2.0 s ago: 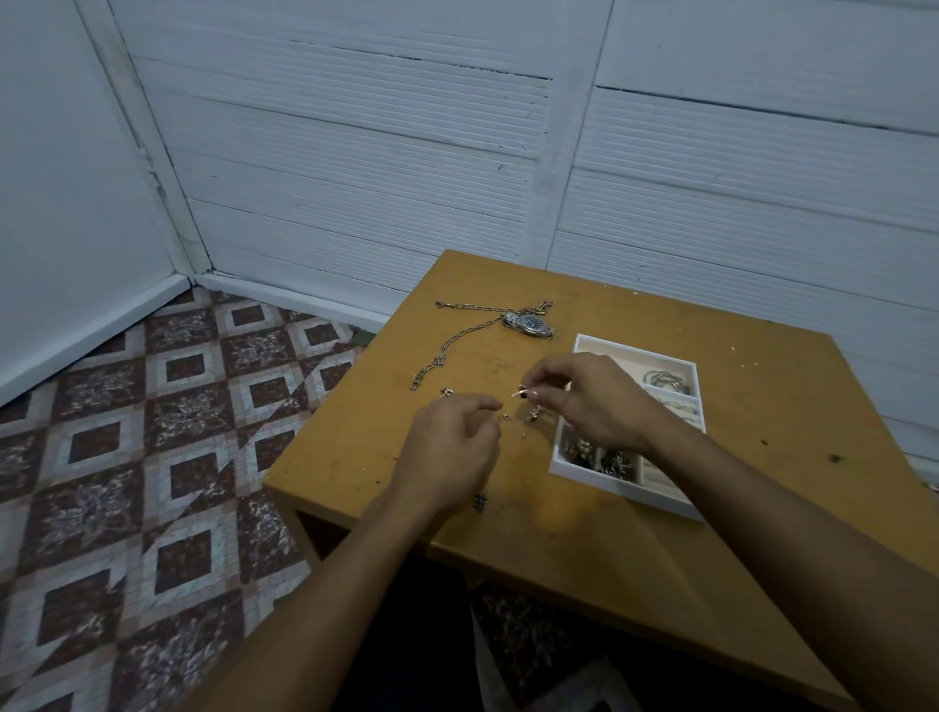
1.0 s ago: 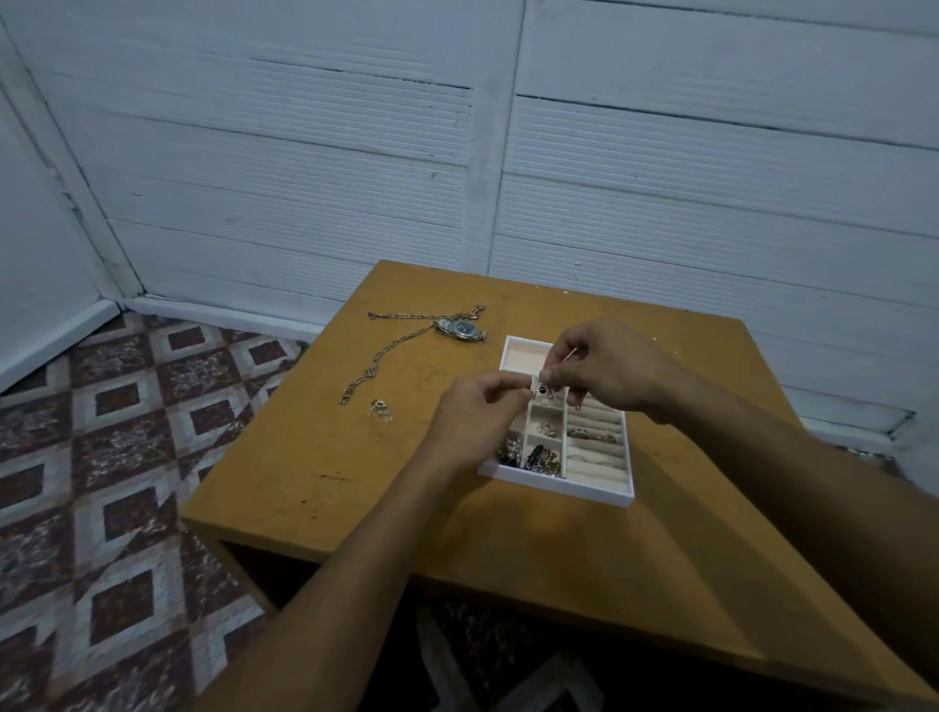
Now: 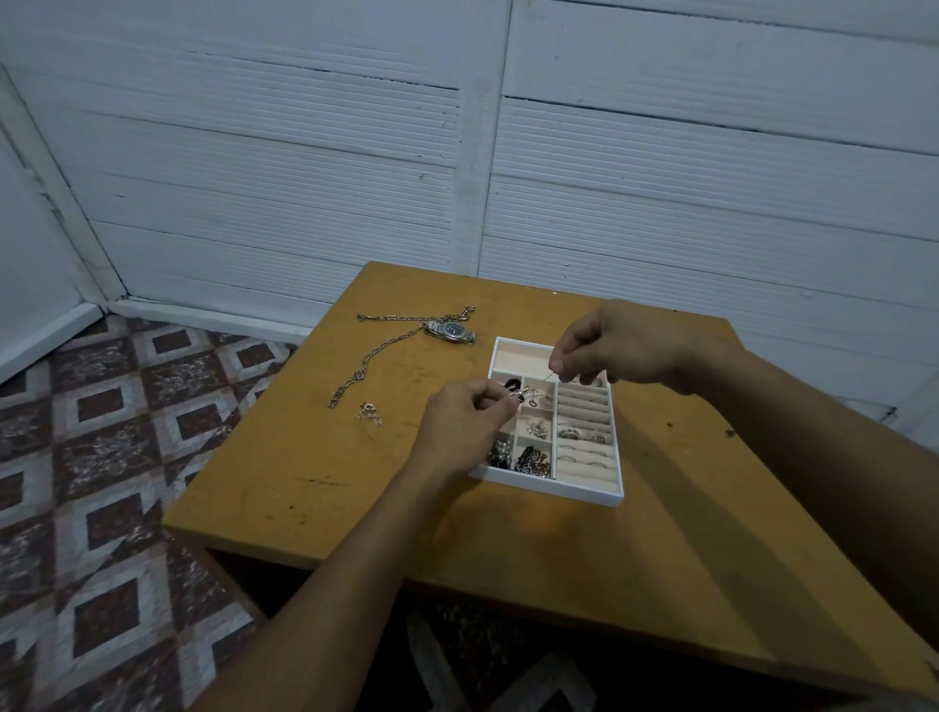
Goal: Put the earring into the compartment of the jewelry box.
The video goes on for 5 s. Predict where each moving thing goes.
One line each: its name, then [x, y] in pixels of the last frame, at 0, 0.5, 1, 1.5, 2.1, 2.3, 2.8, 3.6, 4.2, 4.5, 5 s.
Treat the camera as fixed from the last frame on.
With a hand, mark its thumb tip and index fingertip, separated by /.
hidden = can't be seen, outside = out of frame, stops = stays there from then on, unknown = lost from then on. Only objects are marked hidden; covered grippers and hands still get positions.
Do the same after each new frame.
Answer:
thin dangling earring: [531, 393] [514, 389] [501, 405] [492, 389] [498, 390] hidden hidden hidden hidden hidden hidden
thin gold chain earring: [419, 425] [419, 425] [419, 425] [419, 425] [419, 425] [419, 425] [419, 425] [449, 413] [472, 403] [503, 400] [464, 401]
left hand: [512, 397]/[517, 401] [497, 361]/[531, 379] [477, 359]/[507, 388] [488, 351]/[512, 383] [480, 367]/[494, 389] [451, 398]/[459, 398] [391, 454]/[397, 444] [393, 468]/[404, 445] [449, 388]/[471, 387] [498, 403]/[502, 389] [448, 364]/[459, 360]
right hand: [556, 365]/[550, 371] [531, 357]/[529, 351] [508, 368]/[508, 366] [506, 392]/[501, 389] [507, 396]/[501, 382] [489, 402]/[480, 389] [449, 419]/[443, 404] [443, 403]/[440, 413] [480, 364]/[479, 372] [505, 347]/[504, 359] [546, 395]/[536, 396]

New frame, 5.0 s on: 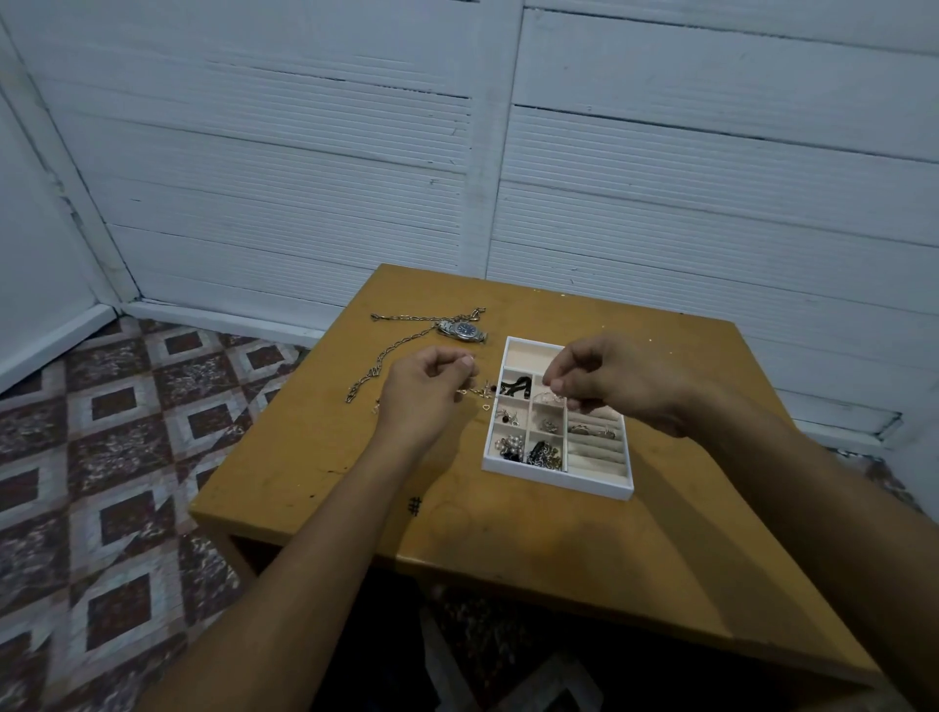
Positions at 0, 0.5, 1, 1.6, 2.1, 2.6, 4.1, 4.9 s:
thin gold chain earring: [484, 391] [504, 371] [530, 366] [514, 393] [487, 389] [516, 390] [552, 399] hidden
left hand: [464, 358]/[475, 355] [454, 358]/[463, 359] [465, 378]/[468, 375] [499, 370]/[537, 378] [484, 363]/[515, 367] [504, 358]/[540, 369] [527, 353]/[547, 370] [470, 391]/[477, 385]
right hand: [559, 389]/[549, 390] [594, 391]/[584, 406] [547, 324]/[547, 340] [517, 321]/[519, 336] [511, 368]/[506, 373] [522, 368]/[517, 372] [563, 405]/[554, 386] [536, 428]/[530, 388]

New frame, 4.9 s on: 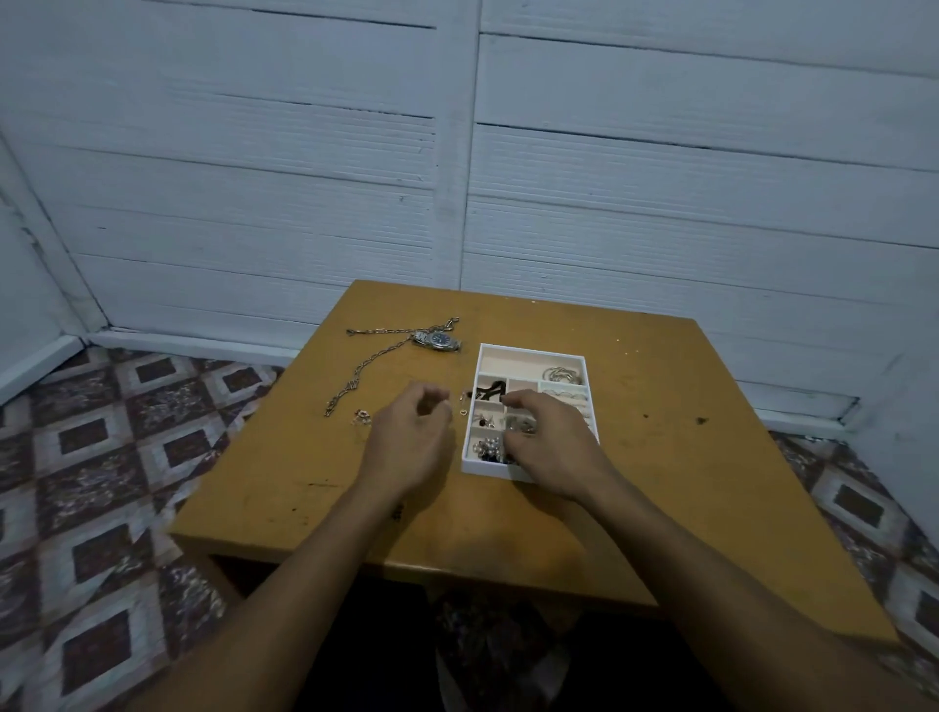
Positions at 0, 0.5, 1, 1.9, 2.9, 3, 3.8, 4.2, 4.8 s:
earring with black stone: [468, 396] [461, 394] [446, 398] [504, 380] [494, 398] [491, 410] [492, 399] [485, 397] [476, 393]
left hand: [445, 397]/[451, 390] [440, 453]/[443, 422] [443, 456]/[442, 434] [457, 390]/[470, 377] [461, 388]/[497, 392] [460, 388]/[498, 392] [466, 386]/[503, 393] [462, 382]/[491, 388] [471, 358]/[489, 376]
right hand: [510, 428]/[503, 390] [464, 395]/[461, 383] [461, 394]/[459, 392] [507, 362]/[506, 368] [501, 397]/[491, 393] [517, 401]/[490, 399] [500, 361]/[479, 366] [498, 367]/[478, 368] [527, 369]/[504, 369]

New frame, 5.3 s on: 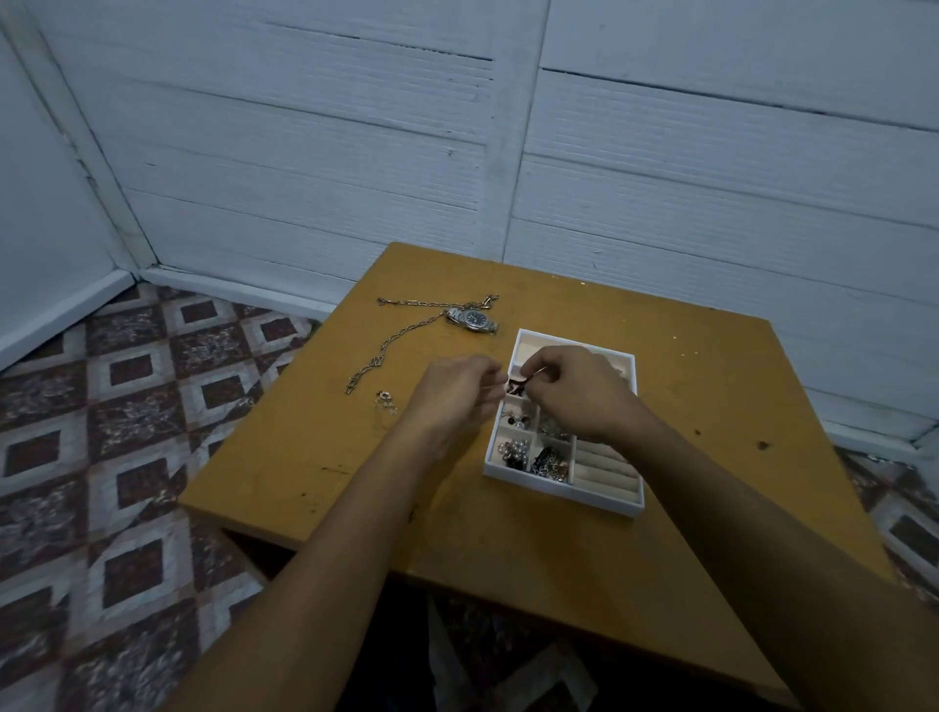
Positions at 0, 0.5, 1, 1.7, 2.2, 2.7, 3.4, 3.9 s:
earring with black stone: [515, 383] [520, 419] stops
gold ring-link earring: [386, 401] [386, 401] [382, 401] [399, 413] [444, 407] [510, 383] [536, 395] [552, 408]
left hand: [492, 360]/[507, 374] [391, 433]/[394, 413] [384, 458]/[388, 430] [378, 460]/[385, 436] [403, 392]/[413, 378] [480, 349]/[515, 366] [515, 363]/[541, 379] [550, 377]/[558, 385]
right hand: [537, 379]/[517, 375] [417, 418]/[415, 400] [388, 398]/[389, 401] [411, 403]/[409, 396] [457, 383]/[445, 386] [513, 359]/[506, 359] [547, 386]/[535, 384] [571, 402]/[568, 394]

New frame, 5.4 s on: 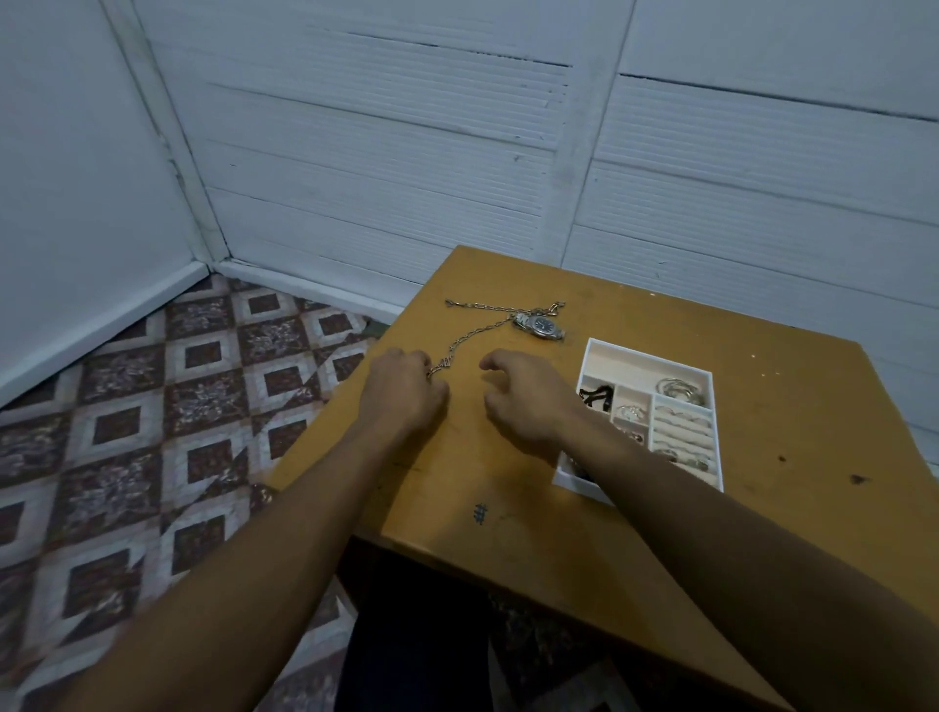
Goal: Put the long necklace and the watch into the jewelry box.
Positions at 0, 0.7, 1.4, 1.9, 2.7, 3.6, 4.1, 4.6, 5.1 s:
long silver chain necklace: [469, 335] [444, 364] [447, 335] [444, 267] [439, 239] [494, 295] [497, 228] [470, 238] [470, 261]
left hand: [445, 375]/[426, 363] [424, 374]/[422, 369] [422, 348]/[435, 361] [410, 303]/[414, 304] [396, 252]/[433, 245] [445, 231]/[464, 246] [482, 211]/[490, 273] [442, 216]/[452, 259] [399, 203]/[434, 203]
right hand: [486, 390]/[480, 357] [454, 355]/[450, 359] [463, 331]/[464, 335] [478, 236]/[474, 251] [456, 235]/[469, 256] [518, 245]/[512, 271] [516, 204]/[518, 227] [542, 228]/[557, 243] [519, 317]/[507, 274]

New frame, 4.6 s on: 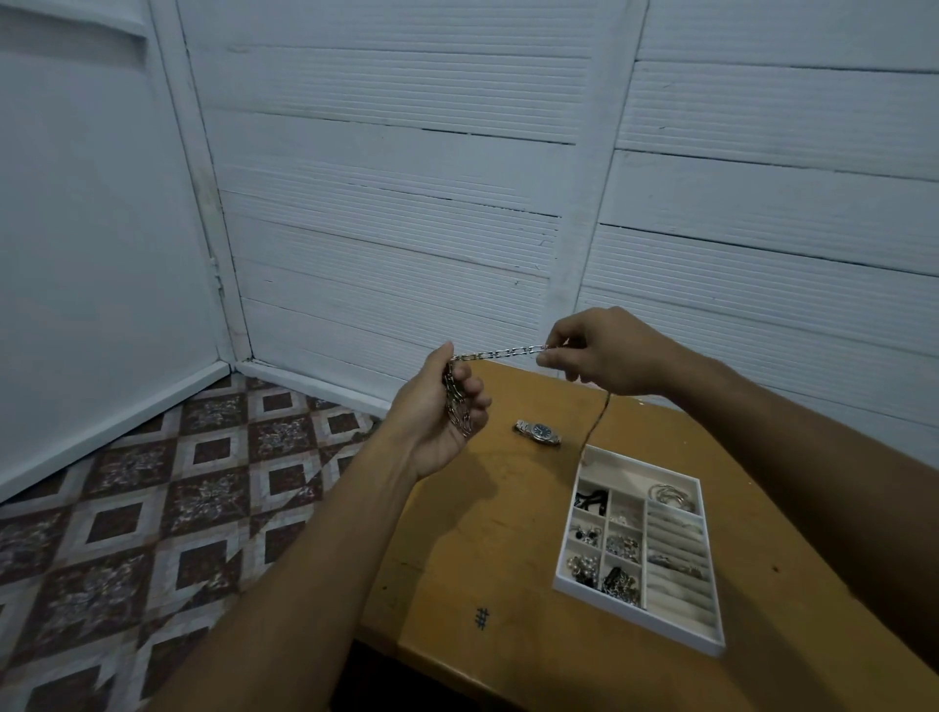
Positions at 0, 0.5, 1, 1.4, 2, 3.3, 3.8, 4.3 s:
long silver chain necklace: [477, 360] [477, 378] [468, 371] [519, 410] [558, 436] [538, 428] [560, 459] [569, 466]
left hand: [454, 343]/[462, 377] [420, 331]/[448, 332] [396, 315]/[429, 319] [513, 350]/[546, 384] [579, 387]/[579, 439] [533, 367]/[566, 403] [571, 371]/[582, 447] [591, 379]/[596, 470]
right hand: [534, 354]/[547, 365] [517, 426]/[507, 390] [599, 419]/[596, 432] [543, 368]/[542, 379] [570, 344]/[582, 349] [571, 413]/[560, 414] [583, 437]/[578, 429] [595, 458]/[595, 450]

